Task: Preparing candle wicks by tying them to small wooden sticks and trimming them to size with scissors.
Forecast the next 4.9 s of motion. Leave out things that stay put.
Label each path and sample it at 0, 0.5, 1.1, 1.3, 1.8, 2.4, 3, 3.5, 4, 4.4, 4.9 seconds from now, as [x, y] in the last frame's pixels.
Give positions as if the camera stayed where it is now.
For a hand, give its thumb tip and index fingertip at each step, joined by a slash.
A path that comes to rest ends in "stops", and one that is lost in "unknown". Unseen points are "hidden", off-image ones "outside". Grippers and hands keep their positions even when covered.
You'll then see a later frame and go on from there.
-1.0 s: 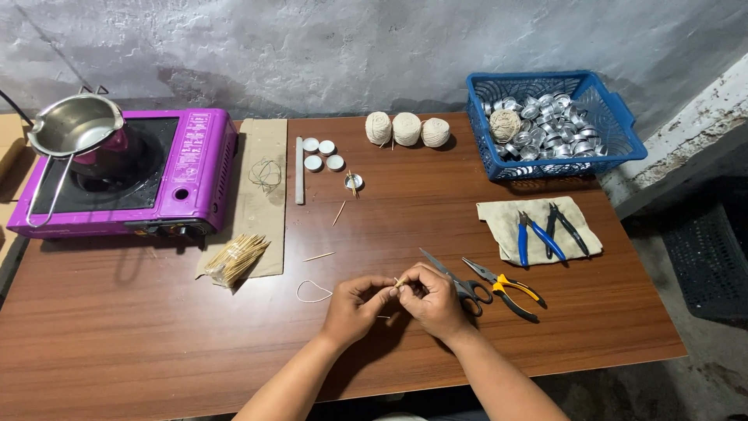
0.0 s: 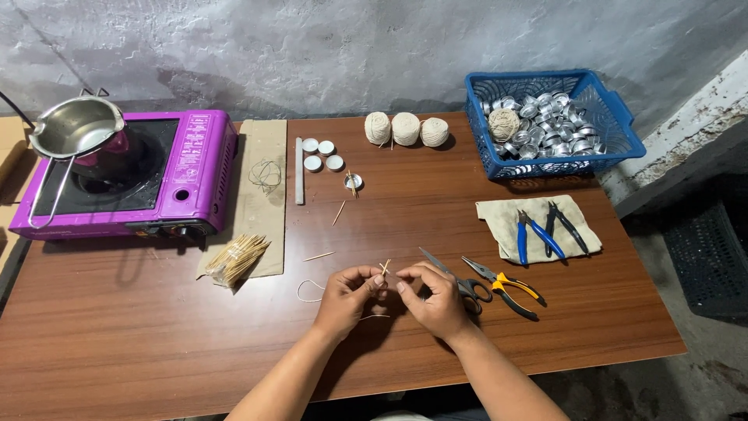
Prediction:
black-handled scissors: [458, 284] [458, 284] [453, 283] [459, 282] [414, 327] [404, 322] [404, 320] [403, 317] [403, 316] [439, 289] [442, 288]
small coil of dark wire: hidden [426, 299] [426, 299] [426, 299] [426, 299] [425, 291] [424, 290] [421, 279] stops
right hand: [398, 281]/[397, 276] [493, 286]/[486, 273] [468, 303]/[457, 272] [471, 300]/[465, 268] [422, 356]/[404, 327] [410, 348]/[394, 324] [404, 342]/[394, 322] [400, 335]/[392, 316] [398, 338]/[394, 315] [435, 314]/[443, 307] [449, 313]/[443, 291]

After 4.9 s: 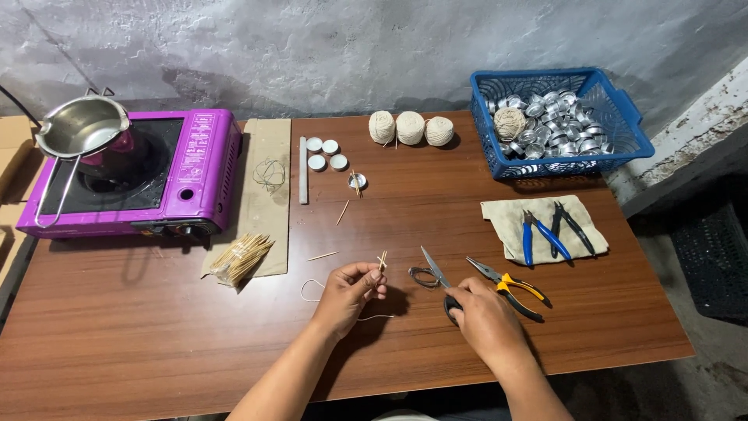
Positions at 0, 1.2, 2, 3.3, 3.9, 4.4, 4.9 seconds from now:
small crossed wooden sticks: [382, 261] [401, 278] [403, 280] [402, 281] [405, 284] [410, 298] [406, 288]
left hand: [378, 275]/[381, 271] [396, 289]/[399, 285] [396, 289]/[401, 287] stops
right hand: [454, 313]/[448, 291] [404, 278]/[402, 282] [408, 281]/[401, 269] [404, 286]/[405, 287] [406, 288]/[405, 292] [408, 297]/[410, 301] [407, 295]/[406, 283]

